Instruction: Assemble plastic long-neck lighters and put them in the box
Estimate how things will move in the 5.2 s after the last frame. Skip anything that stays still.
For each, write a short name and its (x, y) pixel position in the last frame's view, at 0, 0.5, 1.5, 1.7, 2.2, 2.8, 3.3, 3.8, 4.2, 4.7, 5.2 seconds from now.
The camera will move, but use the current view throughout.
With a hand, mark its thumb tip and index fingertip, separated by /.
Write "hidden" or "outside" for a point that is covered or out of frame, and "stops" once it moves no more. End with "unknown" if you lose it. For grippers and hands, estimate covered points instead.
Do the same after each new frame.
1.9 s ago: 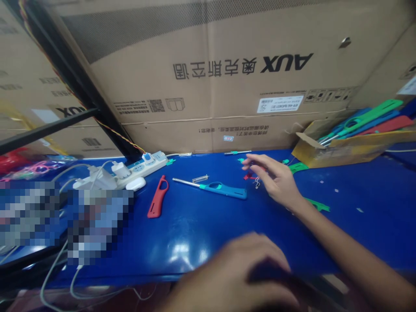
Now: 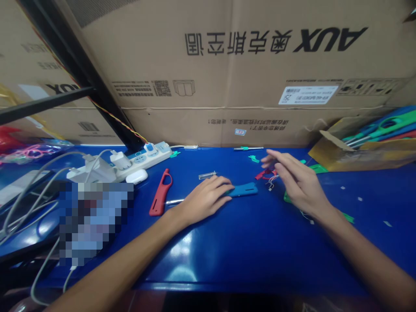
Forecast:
right hand: (275, 168)/(264, 154) (277, 167)/(268, 148) (272, 167)/(266, 158) (277, 165)/(269, 147) (275, 166)/(267, 150) (274, 166)/(265, 153) (276, 167)/(266, 153) (276, 169)/(266, 151) (277, 170)/(267, 153) (274, 171)/(266, 164) (273, 170)/(266, 161)

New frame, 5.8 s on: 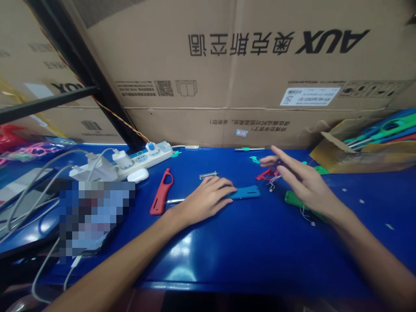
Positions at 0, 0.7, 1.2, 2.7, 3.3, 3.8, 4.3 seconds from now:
blue long-neck lighter: (235, 193) (235, 193) (228, 193) (243, 179) (282, 151) hidden hidden
left hand: (233, 200)/(238, 192) (234, 201)/(239, 191) (233, 203)/(227, 185) (237, 211)/(242, 212) (235, 208)/(239, 209) (236, 209)/(241, 210) (233, 205)/(237, 206)
right hand: (280, 170)/(269, 149) (269, 178)/(266, 172) (266, 180)/(261, 175) (247, 189)/(248, 181) (287, 163)/(281, 151) unknown

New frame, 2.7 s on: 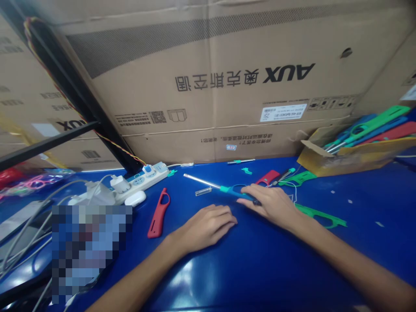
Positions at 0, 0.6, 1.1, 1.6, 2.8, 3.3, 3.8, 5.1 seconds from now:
blue long-neck lighter: (237, 192) (267, 163) hidden hidden hidden hidden hidden hidden
red lighter shell half: (159, 214) (159, 214) (159, 214) (159, 214) (183, 198) (235, 213) (237, 208) (237, 208)
igniter assembly with white wires: hidden hidden (292, 190) (292, 190) hidden hidden hidden (291, 177)
small dark-handled screwdriver: hidden hidden hidden hidden (278, 173) (266, 187) (262, 195) (310, 167)
left hand: (234, 225)/(238, 226) (231, 222)/(236, 223) (232, 223)/(237, 224) (229, 219)/(233, 220) (194, 190)/(194, 176) (223, 219)/(221, 205) (199, 187)/(198, 181) (235, 164)/(240, 162)
right hand: (240, 201)/(241, 193) (272, 174)/(266, 163) unknown

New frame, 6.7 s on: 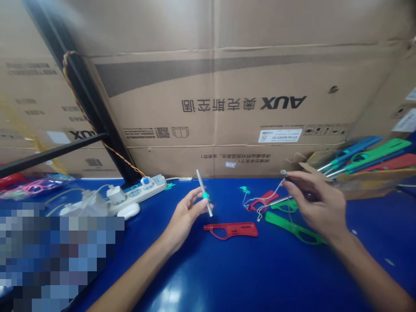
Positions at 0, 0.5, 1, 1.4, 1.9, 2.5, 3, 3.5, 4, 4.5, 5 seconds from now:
metal neck tube with green collar: (205, 193) (212, 208) (203, 199) (210, 207) (208, 205) (202, 200) (202, 201) (201, 201) (206, 208) (213, 215) (205, 214)
igniter assembly with white wires: (278, 188) (257, 206) (247, 219) (249, 216) (258, 212) (236, 215) (234, 214) (233, 212) (231, 216) (234, 219) (237, 215)
small dark-handled screwdriver: (309, 196) (286, 212) (276, 218) (275, 216) (281, 215) (267, 230) (266, 229) (261, 228) (258, 231) (256, 232) (270, 209)
left hand: (209, 199)/(207, 188) (216, 210)/(221, 202) (208, 199)/(209, 194) (215, 205)/(217, 203) (213, 205)/(213, 200) (209, 200)/(209, 195) (211, 202)/(209, 197) (212, 203)/(209, 197) (220, 212)/(214, 208) (232, 245)/(229, 238) (215, 219)/(224, 209)
right hand: (283, 184)/(284, 176) (262, 200)/(259, 191) (251, 211)/(247, 203) (250, 206)/(247, 205) (255, 200)/(252, 205) (239, 222)/(238, 223) (240, 223)/(238, 226) (242, 224)/(237, 216) (240, 230)/(234, 221) (240, 228)/(231, 218) (251, 206)/(241, 194)

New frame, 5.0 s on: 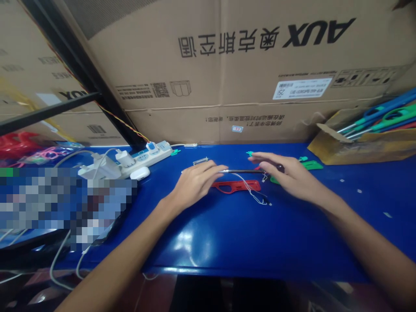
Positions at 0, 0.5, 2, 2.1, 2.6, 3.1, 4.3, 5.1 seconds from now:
metal neck tube with green collar: (211, 172) (207, 162) (200, 178) (199, 178) (200, 179) (201, 179) (219, 178) (219, 186)
igniter assembly with white wires: (243, 174) (230, 161) (237, 175) (237, 175) (238, 177) (238, 175) (241, 175) (248, 186)
small dark-handled screwdriver: (279, 167) hidden (274, 179) (274, 178) (274, 177) (275, 175) (276, 183) (274, 188)
left hand: (221, 177)/(230, 169) (212, 166)/(218, 158) (224, 178)/(221, 178) (224, 179)/(221, 179) (224, 180)/(223, 179) (225, 180)/(226, 178) (230, 184)/(236, 177) (235, 194)/(247, 183)
right hand: (259, 164)/(248, 155) (238, 184)/(234, 177) (254, 178)/(249, 181) (253, 177)/(251, 183) (251, 176)/(244, 176) (251, 174)/(251, 180) (251, 178)/(245, 175) (248, 189)/(244, 190)

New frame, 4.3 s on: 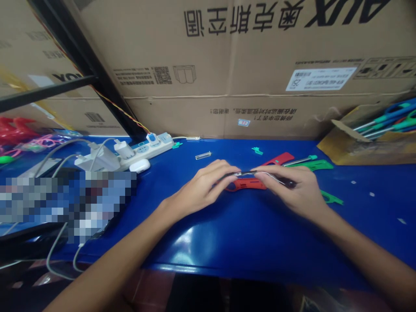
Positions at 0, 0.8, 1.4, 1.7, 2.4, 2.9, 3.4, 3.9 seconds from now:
metal neck tube with green collar: (224, 174) (224, 184) (222, 184) (221, 184) (211, 169) (205, 170) (199, 175) (198, 175)
igniter assembly with white wires: (248, 172) (256, 185) (258, 187) (258, 186) (240, 165) (237, 168) (230, 174) (230, 175)
small dark-handled screwdriver: (287, 183) (286, 189) (284, 191) (283, 188) (276, 180) (273, 179) (266, 184) (265, 186)
left hand: (236, 181)/(242, 174) (241, 193)/(256, 182) (242, 192)/(250, 185) (241, 192)/(254, 186) (226, 170)/(229, 165) (222, 171)/(225, 172) (214, 174)/(217, 176) (218, 177)/(217, 176)
right hand: (259, 176)/(252, 173) (255, 188)/(251, 189) (252, 191)/(249, 192) (251, 188)/(250, 191) (251, 184)/(247, 172) (251, 177)/(246, 179) (246, 182)/(242, 181) (246, 184)/(242, 182)

